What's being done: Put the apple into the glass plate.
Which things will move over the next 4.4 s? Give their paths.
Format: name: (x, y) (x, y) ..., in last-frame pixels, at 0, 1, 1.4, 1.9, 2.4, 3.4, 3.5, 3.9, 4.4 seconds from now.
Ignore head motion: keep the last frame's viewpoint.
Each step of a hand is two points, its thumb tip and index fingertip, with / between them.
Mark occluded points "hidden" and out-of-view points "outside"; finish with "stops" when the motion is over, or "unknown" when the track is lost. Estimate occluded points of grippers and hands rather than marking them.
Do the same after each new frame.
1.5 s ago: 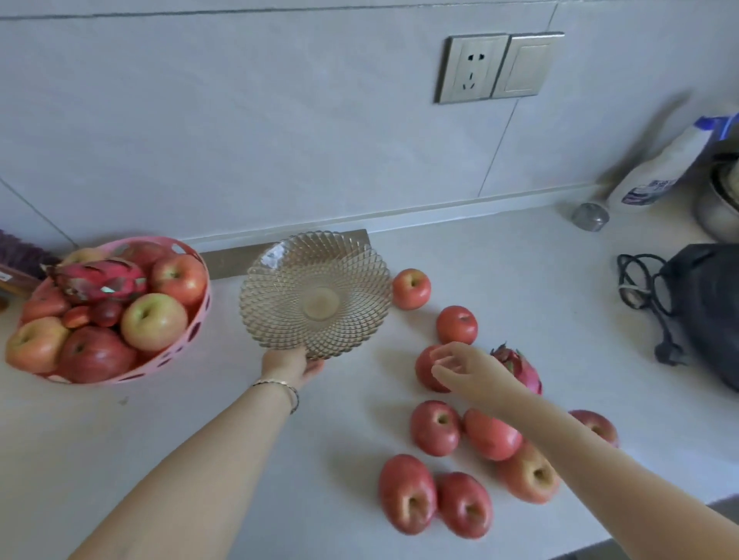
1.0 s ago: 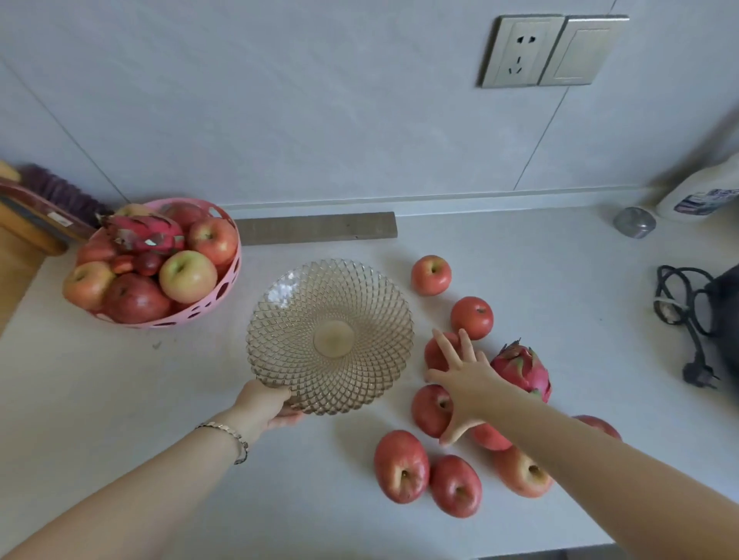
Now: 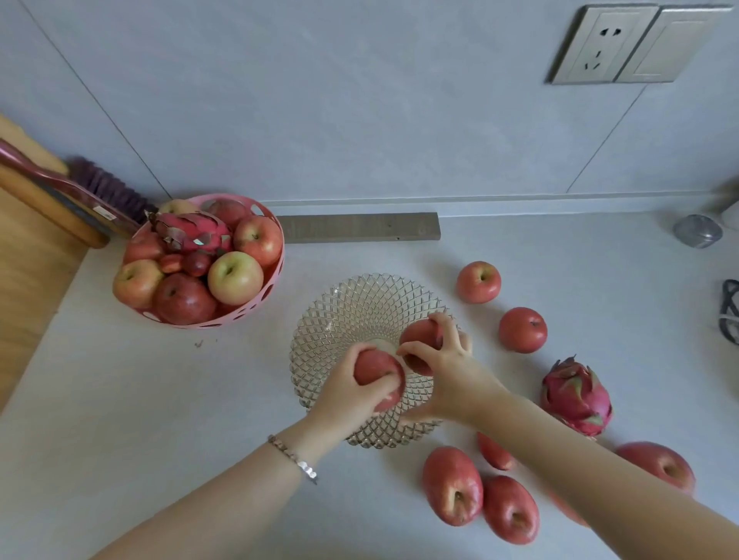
red apple: (379, 376) (380, 351) stops
red apple: (421, 344) (384, 310) (392, 309) (393, 310) (420, 337) (417, 344) (417, 341) (453, 336) (441, 334)
left hand: (401, 376)/(386, 343) (387, 344)/(372, 331) (393, 340)/(369, 311) (392, 340)/(380, 326) (393, 341)/(380, 327) (389, 352)/(371, 336) stops
right hand: (401, 416)/(394, 350) (394, 321)/(366, 289) (411, 322)/(387, 287) (402, 332)/(383, 283) (419, 370)/(416, 307) (423, 376)/(408, 318) (415, 372)/(410, 322) (470, 321)/(432, 311) (432, 357)/(428, 309)

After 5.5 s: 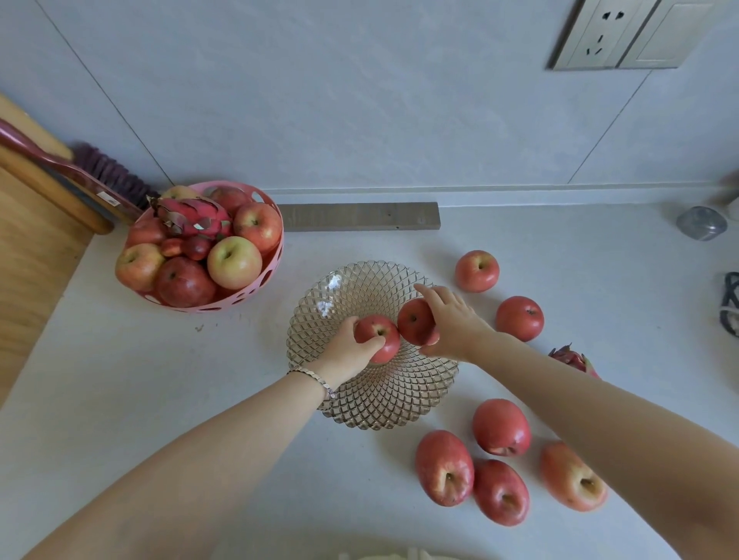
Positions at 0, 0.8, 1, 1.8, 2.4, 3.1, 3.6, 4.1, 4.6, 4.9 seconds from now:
red apple: (501, 427) (504, 433) (513, 400) (408, 361) (407, 368) stops
red apple: (445, 468) (456, 477) (458, 467) (342, 369) (349, 369) (360, 377) (360, 375) (362, 381) stops
red apple: (520, 318) (520, 318) (520, 318) (520, 318) (520, 318) (520, 318) (520, 318) (520, 318) (514, 318) (494, 302)
left hand: (387, 340)/(366, 319) (443, 501)/(456, 445) (450, 501)/(463, 436) (334, 401)/(358, 339) (368, 399)/(353, 334) (367, 407)/(362, 345) (375, 398)/(360, 354) (386, 392)/(358, 330) (397, 374)/(353, 328) (317, 342)/(299, 321)
right hand: (421, 351)/(415, 283) (467, 429)/(485, 398) (485, 368)/(498, 373) (383, 364)/(431, 335) (386, 390)/(421, 351) (382, 353)/(357, 326) (382, 353)/(359, 326) (417, 318)/(408, 289) (503, 331)/(515, 301) (476, 300)/(493, 281)

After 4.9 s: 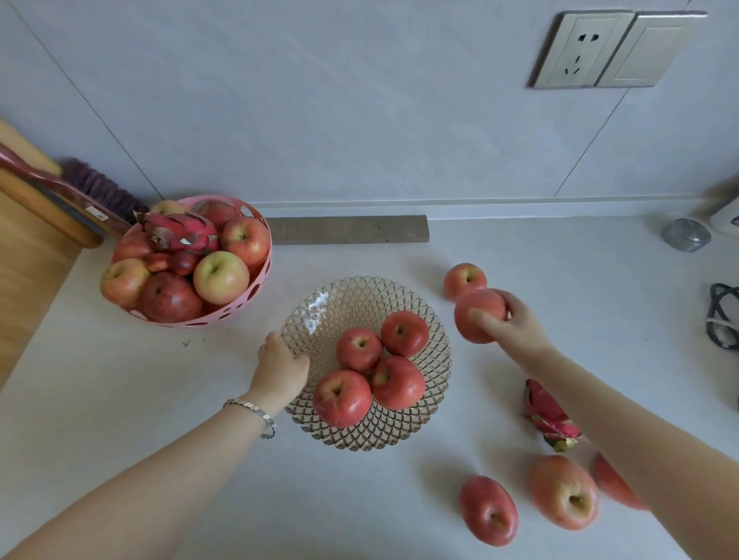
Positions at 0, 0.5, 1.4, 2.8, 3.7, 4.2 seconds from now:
red apple: (479, 315) (374, 312) (316, 353) stops
small red-yellow apple: (464, 281) (464, 281) (410, 258) (325, 311) (329, 320) (332, 312)
red apple: (488, 509) (488, 509) (488, 509) (488, 509) (483, 505) (441, 319)
left hand: (303, 356)/(286, 335) (394, 338)/(372, 273) (303, 369)/(321, 318) (313, 342)/(310, 295) (372, 370)/(382, 362) (340, 339)/(343, 305)
right hand: (461, 314)/(478, 294) (380, 282)/(357, 306) (395, 276)/(418, 235) (329, 311)/(332, 286) (469, 540)/(469, 480) (412, 307)/(422, 298)

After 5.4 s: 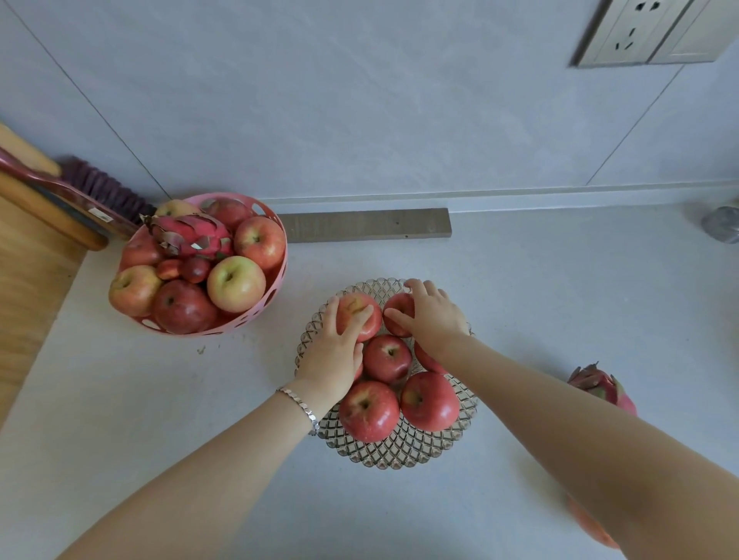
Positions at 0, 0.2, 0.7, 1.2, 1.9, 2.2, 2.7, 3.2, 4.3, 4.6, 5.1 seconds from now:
large orange-red apple: (591, 523) (591, 523) (591, 523) (616, 520) (555, 481) (539, 484) (421, 398) (377, 378) (360, 392) (355, 395) (358, 405)
large red apple: (683, 485) (683, 485) (683, 485) (683, 485) (683, 485) (661, 483) (583, 423) (500, 387) (380, 325) stops
left hand: (359, 339)/(368, 303) (359, 340)/(368, 302) (452, 427)/(444, 371) (454, 413)/(460, 362) (543, 458)/(530, 409) (518, 452)/(521, 414) (428, 384)/(409, 332) (382, 356)/(360, 324) (386, 402)/(357, 325) (387, 399)/(346, 330) (388, 393)/(348, 335)
right hand: (387, 306)/(406, 285) (392, 317)/(403, 289) (484, 349)/(483, 330) (586, 535)/(575, 459) (560, 493)/(562, 397) (658, 500)/(671, 462) (554, 442)/(571, 395) (475, 409)/(491, 351) (382, 363)/(368, 283) (381, 358)/(377, 292) (383, 365)/(384, 290)

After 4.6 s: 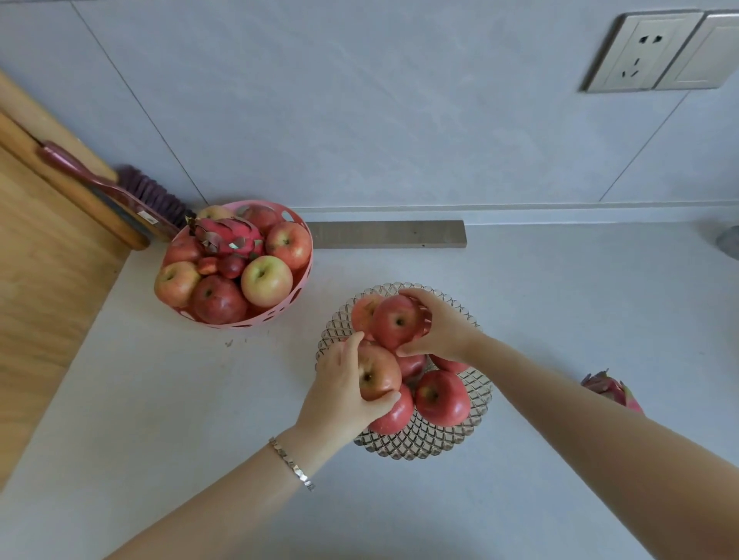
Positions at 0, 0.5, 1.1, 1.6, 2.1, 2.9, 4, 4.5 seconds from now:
large orange-red apple: (375, 371) (378, 377) (395, 383) (419, 413) stops
pink dragon fruit: (612, 391) (612, 391) (612, 391) (602, 416) (539, 371) (457, 346) (466, 348) (465, 357)
left hand: (401, 390)/(365, 326) (402, 385)/(367, 331) (412, 367)/(372, 311) (372, 327)/(360, 344) (336, 347)/(328, 371) (417, 381)/(413, 327) (416, 377)/(414, 327) (365, 360)/(331, 363)
right hand: (397, 354)/(394, 294) (398, 360)/(401, 292) (493, 333)/(500, 287) (571, 407)/(615, 385) (523, 356)/(550, 337) (428, 347)/(473, 317) (419, 350)/(479, 301) (491, 362)/(507, 371)

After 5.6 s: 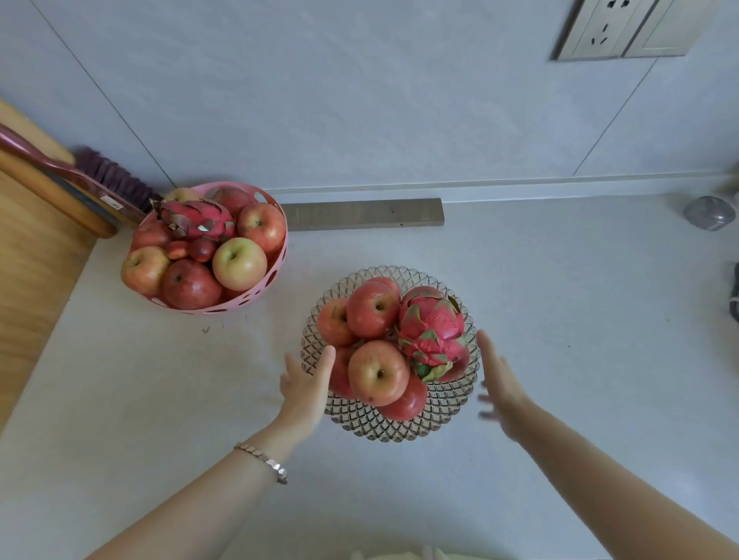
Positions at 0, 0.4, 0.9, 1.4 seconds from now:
patterned glass plate: (390, 353) (381, 325) (361, 265) (359, 256)
red apple: (423, 298) (412, 274) hidden hidden
red apple: (454, 363) (443, 318) (407, 249) hidden
red apple: (403, 398) (388, 359) (368, 292) (371, 288)
red apple: (341, 374) (332, 335) (322, 267) hidden
small red-yellow apple: (335, 322) (327, 286) (315, 230) (315, 227)
red apple: (386, 285) (382, 263) hidden hidden
large orange-red apple: (378, 372) (362, 323) (339, 242) (337, 223)
large red apple: (373, 309) (366, 283) (351, 223) (348, 215)
pink dragon fruit: (431, 334) (419, 297) (391, 224) (381, 198)
left hand: (333, 345)/(291, 347) (324, 312)/(306, 331) (317, 243)/(302, 265) (346, 255)/(332, 243)
right hand: (476, 332)/(477, 351) (459, 312)/(428, 339) (425, 242)/(406, 273) (383, 235)/(402, 204)

